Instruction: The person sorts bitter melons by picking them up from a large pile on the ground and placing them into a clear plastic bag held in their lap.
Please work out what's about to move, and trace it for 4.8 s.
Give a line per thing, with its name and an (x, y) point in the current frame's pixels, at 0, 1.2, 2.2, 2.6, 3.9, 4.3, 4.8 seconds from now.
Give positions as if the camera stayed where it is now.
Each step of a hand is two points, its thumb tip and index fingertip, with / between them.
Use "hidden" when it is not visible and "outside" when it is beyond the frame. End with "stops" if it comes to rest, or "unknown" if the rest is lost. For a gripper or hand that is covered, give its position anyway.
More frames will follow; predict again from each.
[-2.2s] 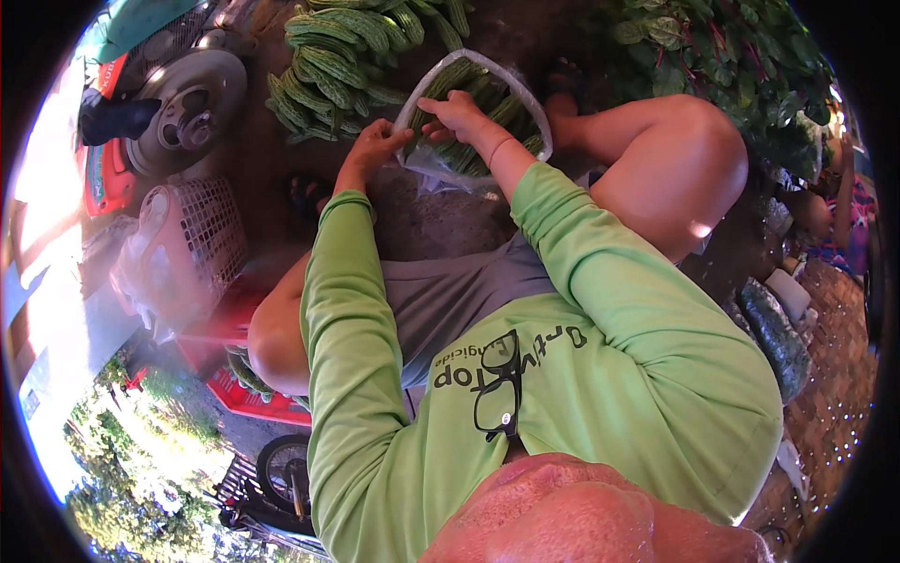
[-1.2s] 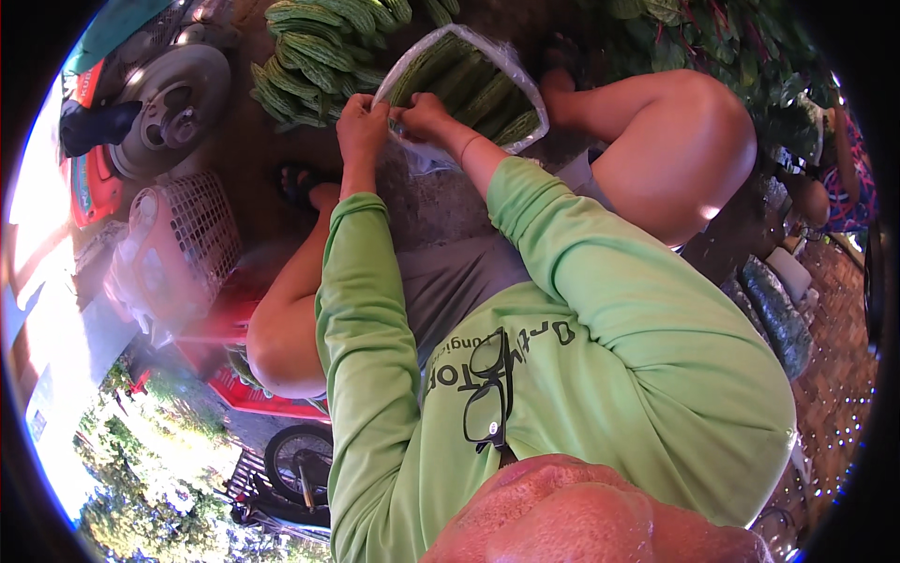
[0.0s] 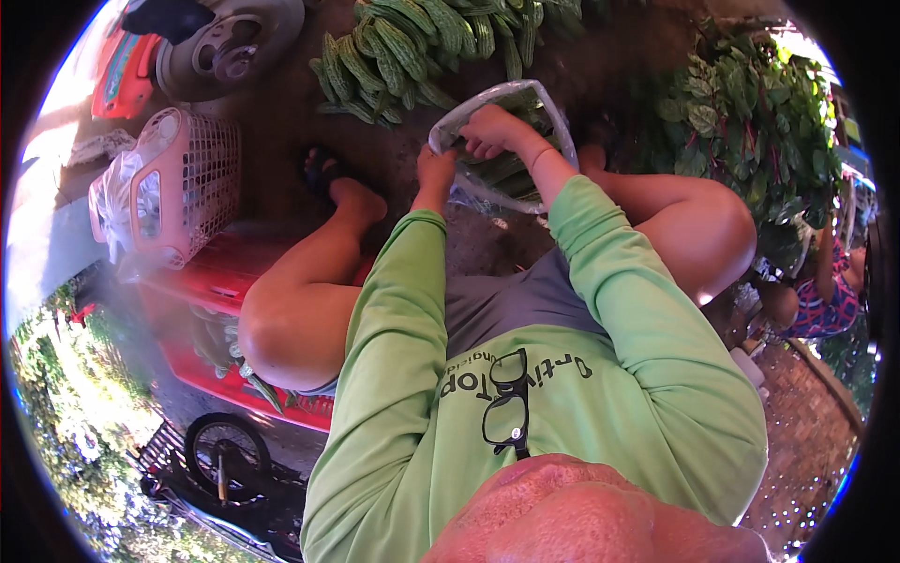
clear plastic bag: (503, 148) (511, 152) (514, 147) (523, 144) (507, 157) (515, 157) (525, 150)
green bitter melon: hidden (503, 82) (513, 105) (513, 105) hidden hidden hidden
left hand: (455, 149)/(442, 143) (458, 144)/(445, 144) (475, 155)/(445, 152) (481, 163)/(460, 156) (468, 164)/(453, 154) (476, 165)/(457, 154) (549, 180)/(508, 141)
right hand: (458, 131)/(466, 140) (540, 102)/(523, 76) outside outside (554, 113)/(536, 104) (547, 93)/(540, 82) outside

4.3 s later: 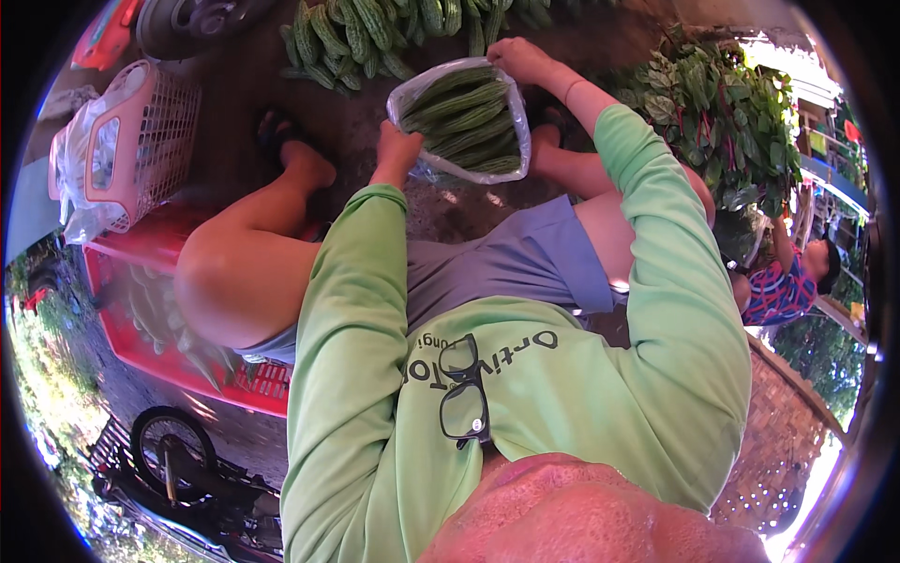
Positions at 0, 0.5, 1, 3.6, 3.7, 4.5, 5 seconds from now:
clear plastic bag: (460, 121) (471, 105) (454, 109) (447, 123) (450, 123) (458, 122) (458, 126)
green bitter melon: hidden hidden hidden (362, 14) (362, 14) (381, 11) (431, 61)
left hand: (419, 136)/(401, 125) (495, 133)/(454, 97) (500, 151)/(471, 131) (470, 151)/(437, 142) (464, 152)/(430, 144) (459, 148)/(431, 150) (444, 154)/(430, 156)
right hand: (495, 66)/(489, 56) outside outside outside outside (369, 20)/(390, 8) (453, 66)/(438, 49)

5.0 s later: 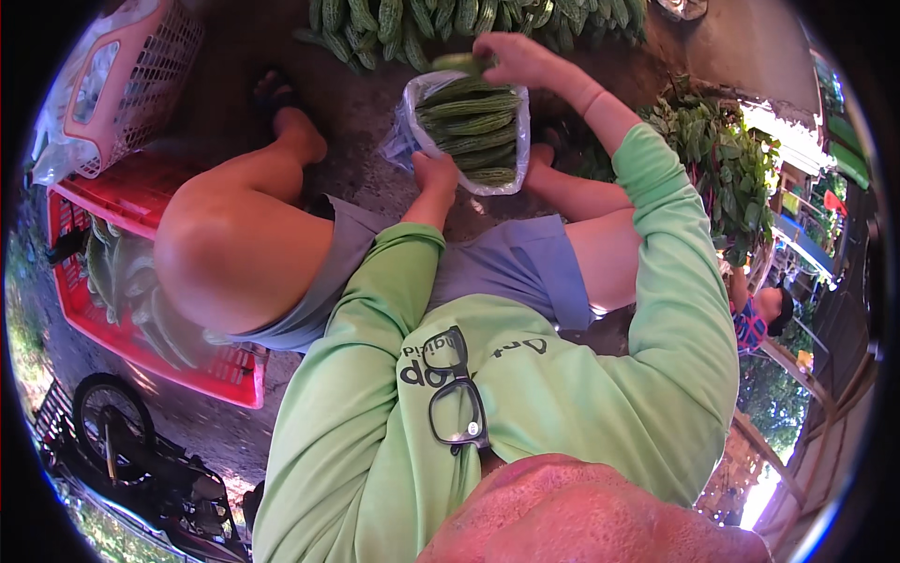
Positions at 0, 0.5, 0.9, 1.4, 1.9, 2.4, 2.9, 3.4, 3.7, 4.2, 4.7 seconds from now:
clear plastic bag: (465, 132) (466, 128) (464, 129) (461, 105) (435, 142) (451, 133) (396, 105) (424, 127) (433, 127) (433, 138) (470, 131)
green bitter melon: (460, 63) (469, 89) (469, 89) hidden hidden hidden hidden hidden hidden hidden hidden
green bitter melon: hidden hidden outside (184, 66) hidden hidden hidden hidden hidden hidden hidden
green bitter melon: hidden hidden hidden hidden hidden hidden hidden (313, 0) (313, 0) outside outside
left hand: (446, 156)/(430, 155) (450, 155)/(436, 153) (457, 154)/(446, 153) (455, 155)/(445, 153) (458, 151)/(446, 153) (394, 170)/(387, 183) (281, 167)/(301, 200) (324, 200)/(332, 216) (346, 197)/(348, 210) (412, 174)/(404, 181) (458, 153)/(449, 154)
right hand: (484, 75)/(474, 54) (467, 45)/(470, 37) (428, 10)/(440, 21) (261, 78)/(271, 88) (303, 51)/(305, 51) (316, 20)/(313, 20) outside (320, 50)/(311, 48) (326, 50)/(320, 48) (318, 22)/(311, 4) outside

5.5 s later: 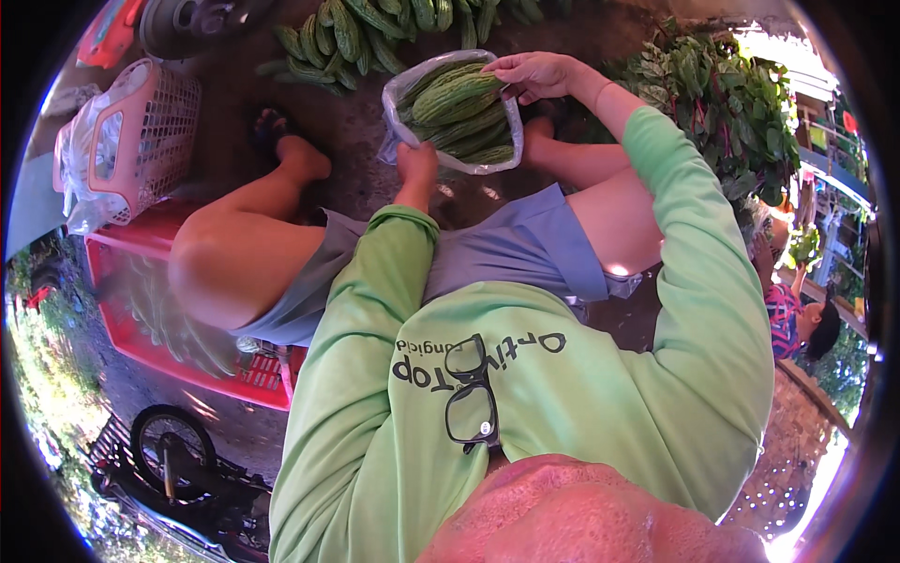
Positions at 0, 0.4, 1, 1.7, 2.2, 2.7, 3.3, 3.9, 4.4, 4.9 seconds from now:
clear plastic bag: (453, 111) (457, 109) (449, 110) (461, 106) (458, 112) (466, 110) (424, 112) (458, 115) (456, 117) (448, 112)
green bitter melon: (457, 93) (468, 109) (458, 114) (516, 118) stops
left hand: (428, 144)/(417, 143) (437, 142)/(428, 142) (433, 145)/(425, 142) (437, 143)/(428, 141) (417, 151)/(407, 150) (401, 147)/(391, 144) (341, 142)/(332, 142) (384, 137)/(375, 139) (438, 158)/(431, 162) (429, 170)/(429, 178)
right hand: (494, 74)/(481, 76) (507, 78)/(504, 67) (454, 116)/(453, 110) (506, 89)/(514, 81) (537, 98)/(535, 97) (548, 107)/(546, 111) (495, 86)/(496, 94) (537, 113)/(539, 123) (542, 108)/(547, 118) outside

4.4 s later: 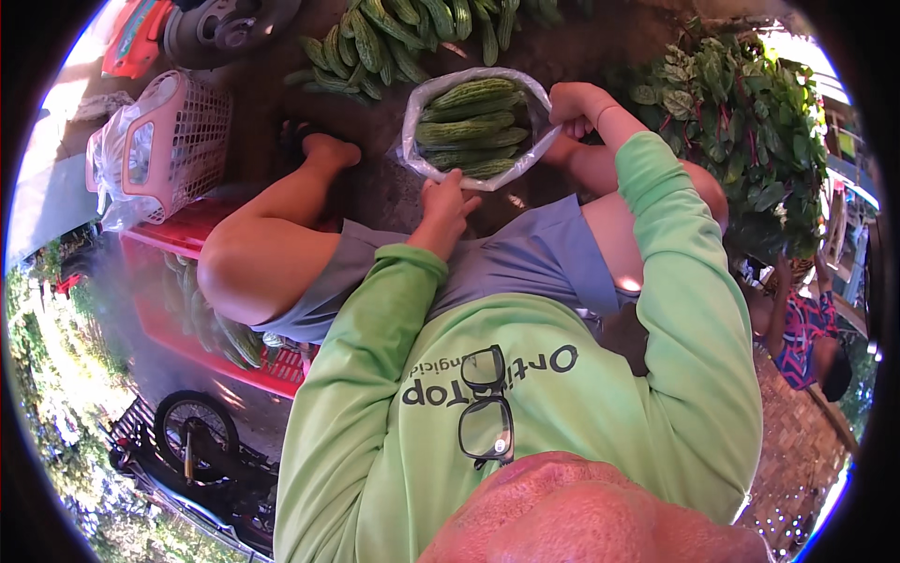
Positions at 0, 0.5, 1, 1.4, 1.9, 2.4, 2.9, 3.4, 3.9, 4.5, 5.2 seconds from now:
clear plastic bag: (475, 128) (467, 124) (469, 124) (470, 124) (467, 126) (476, 128) (499, 110) (480, 113) (471, 118) (469, 119) (460, 134)
green bitter melon: hidden hidden hidden (459, 124) (454, 158) (454, 130) stops
green bitter melon: hidden hidden hidden hidden hidden hidden hidden outside outside (422, 54) hidden
left hand: (458, 169)/(452, 172) (448, 181)/(449, 189) (455, 177)/(447, 179) (452, 179)/(445, 180) (455, 178)/(446, 182) (456, 175)/(448, 179) (483, 155)/(474, 159) (476, 155)/(467, 159) (464, 161)/(455, 164) (464, 162)/(455, 163) (458, 169)/(448, 171)
right hand: (561, 118)/(567, 128) outside outside (502, 136)/(491, 125) (482, 176)/(477, 159) (549, 164)/(548, 151) outside outside outside (472, 66)/(474, 63) (345, 107)/(341, 107)

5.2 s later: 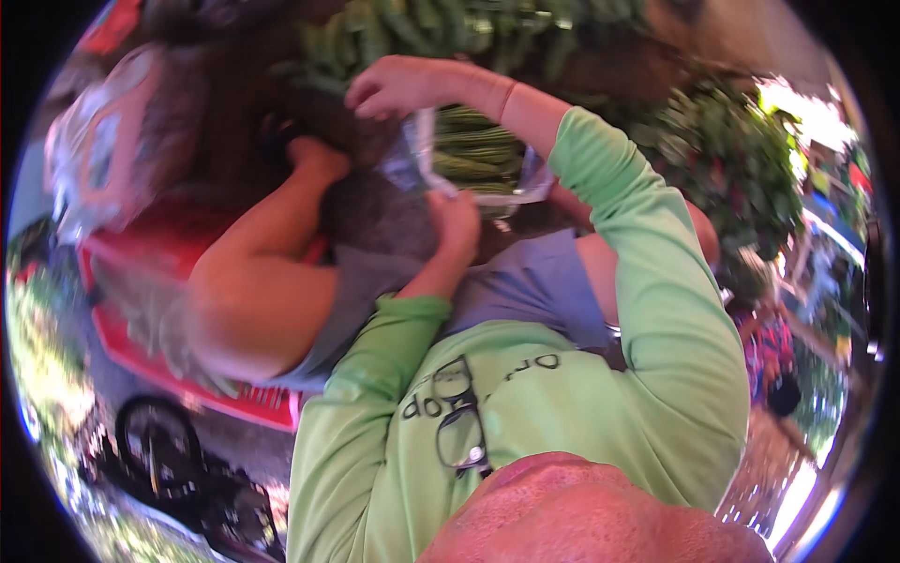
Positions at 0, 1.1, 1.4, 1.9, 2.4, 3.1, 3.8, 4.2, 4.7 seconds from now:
clear plastic bag: (472, 155) (483, 141) (480, 141) (429, 165) (486, 127) (486, 139) stops
green bitter melon: hidden (593, 57) (348, 30) (171, 181) (135, 294) hidden hidden hidden hidden
green bitter melon: hidden hidden hidden hidden hidden outside (589, 30) (507, 125) (481, 121)
left hand: (465, 193)/(454, 192) (469, 189)/(456, 188) (472, 186)/(461, 187) (483, 175)/(466, 182) (499, 194)/(484, 192) (480, 184)/(469, 183) (475, 181)/(460, 180) (451, 177)/(447, 181) (458, 177)/(448, 178)
right hand: (364, 115)/(355, 112) (607, 39)/(598, 35) (396, 1)/outside (188, 132)/(168, 128) (144, 254)/(143, 233) outside (599, 30)/(594, 20) (565, 134)/(544, 118) (525, 127)/(520, 119)

